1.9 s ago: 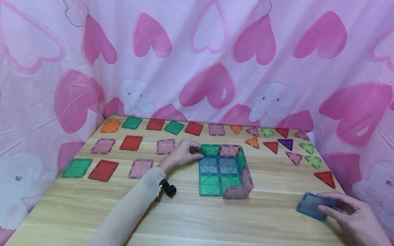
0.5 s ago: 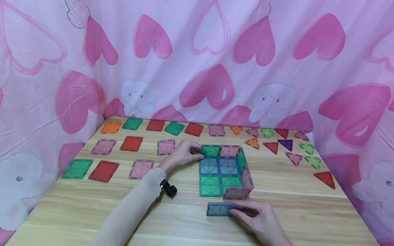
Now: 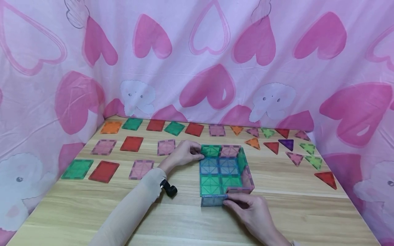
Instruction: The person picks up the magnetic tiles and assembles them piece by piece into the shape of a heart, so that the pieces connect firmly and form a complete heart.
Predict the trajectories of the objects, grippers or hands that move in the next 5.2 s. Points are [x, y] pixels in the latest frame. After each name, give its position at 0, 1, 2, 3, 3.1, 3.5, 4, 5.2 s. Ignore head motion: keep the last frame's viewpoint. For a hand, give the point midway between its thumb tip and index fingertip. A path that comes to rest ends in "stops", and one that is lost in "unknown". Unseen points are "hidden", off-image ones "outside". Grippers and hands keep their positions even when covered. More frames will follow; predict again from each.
pink square magnetic tile: [166, 147] [166, 147] [166, 147] [166, 147] [169, 146] [185, 155] [199, 159] [200, 159]
left hand: [203, 157] [203, 157] [199, 146] [170, 147] [173, 147] [186, 155] [200, 159] [173, 147]
right hand: [225, 202] [247, 190] [241, 175] stops

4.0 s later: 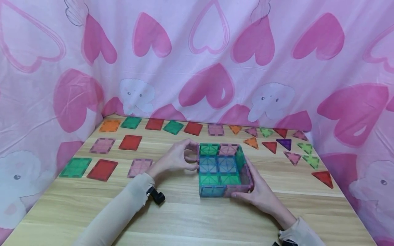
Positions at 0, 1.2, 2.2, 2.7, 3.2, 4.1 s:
pink square magnetic tile: [140, 168] [140, 168] [142, 168] [167, 173] [197, 178] [197, 181]
left hand: [199, 158] [172, 146] [148, 169] [167, 172] [197, 177] [188, 153]

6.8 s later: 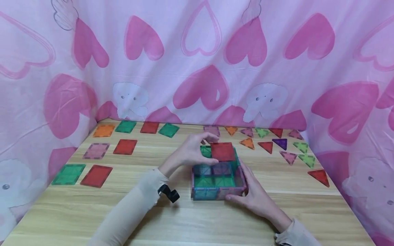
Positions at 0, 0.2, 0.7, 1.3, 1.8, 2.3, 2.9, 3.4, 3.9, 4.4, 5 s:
pink square magnetic tile: [211, 130] [211, 130] [211, 130] [211, 130] [211, 130] [211, 130] [202, 137] [200, 139] [201, 135] [204, 152] [202, 152]
left hand: [219, 151] [224, 154] [224, 153] [208, 131] [199, 136] [204, 141] [198, 143] [196, 140] [198, 135] [202, 152] [180, 131]

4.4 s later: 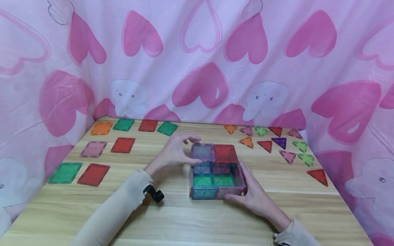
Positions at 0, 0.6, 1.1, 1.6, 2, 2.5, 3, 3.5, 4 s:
green square magnetic tile: [167, 128] [167, 128] [169, 129] [167, 133] [171, 138] [179, 130] [220, 154] [234, 176] [231, 175]
left hand: [201, 151] [179, 130] [170, 137] [169, 138] [169, 139] [176, 131] [217, 155] [232, 176] [230, 169]

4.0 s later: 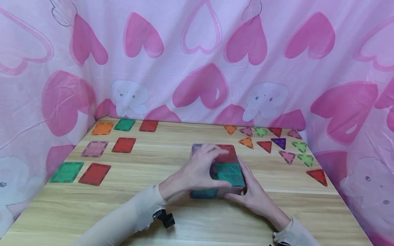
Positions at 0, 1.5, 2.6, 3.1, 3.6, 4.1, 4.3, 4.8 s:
blue square magnetic tile: [204, 194] [204, 194] [204, 194] [204, 194] [204, 194] [204, 194] [204, 191] [190, 179]
red square magnetic tile: [227, 154] [227, 154] [227, 154] [227, 154] [227, 154] [227, 154] [223, 152] [211, 143]
pink square magnetic tile: [197, 148] [197, 148] [197, 148] [197, 148] [197, 148] [197, 148] [201, 152] [190, 143]
green square magnetic tile: [230, 174] [230, 174] [230, 174] [230, 174] [230, 174] [230, 174] [229, 173] [215, 162]
red square magnetic tile: [148, 126] [154, 133] [172, 127] [192, 157] [203, 174] [204, 174] [203, 172] [190, 162]
box of magnetic tiles: [216, 172] [216, 172] [216, 172] [216, 172] [216, 172] [216, 172] [215, 170] [202, 161]
left hand: [230, 168] [158, 138] [172, 127] [194, 158] [207, 174] [205, 172] [198, 168] [184, 168]
right hand: [232, 175] [232, 176] [232, 176] [232, 176] [232, 176] [232, 176] [230, 174] [216, 164]

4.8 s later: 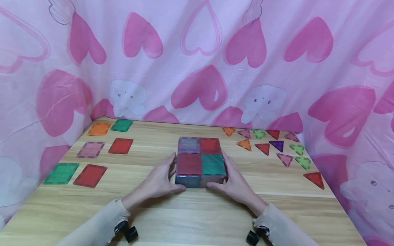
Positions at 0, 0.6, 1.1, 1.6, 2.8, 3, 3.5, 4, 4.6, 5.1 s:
blue square magnetic tile: [188, 181] [163, 169] [155, 163] stops
red square magnetic tile: [210, 146] [189, 137] [179, 133] stops
pink square magnetic tile: [189, 145] [168, 136] [160, 132] stops
green square magnetic tile: [213, 164] [187, 154] [178, 149] stops
red square magnetic tile: [189, 164] [164, 153] [156, 148] stops
box of magnetic tiles: [201, 163] [176, 153] [168, 148] stops
orange triangular magnetic tile: [244, 144] [244, 144] [244, 144] [244, 144] [244, 152] [243, 153] [237, 156] [225, 163] [218, 166] [217, 165]
left hand: [182, 170] [160, 161] [154, 156] [155, 156] [153, 156] [151, 150] [192, 145] [220, 163] [217, 168] [215, 167]
right hand: [214, 166] [194, 159] [186, 154] [228, 145] [246, 152] [247, 151] [240, 159] [230, 165] [235, 161] [267, 150]

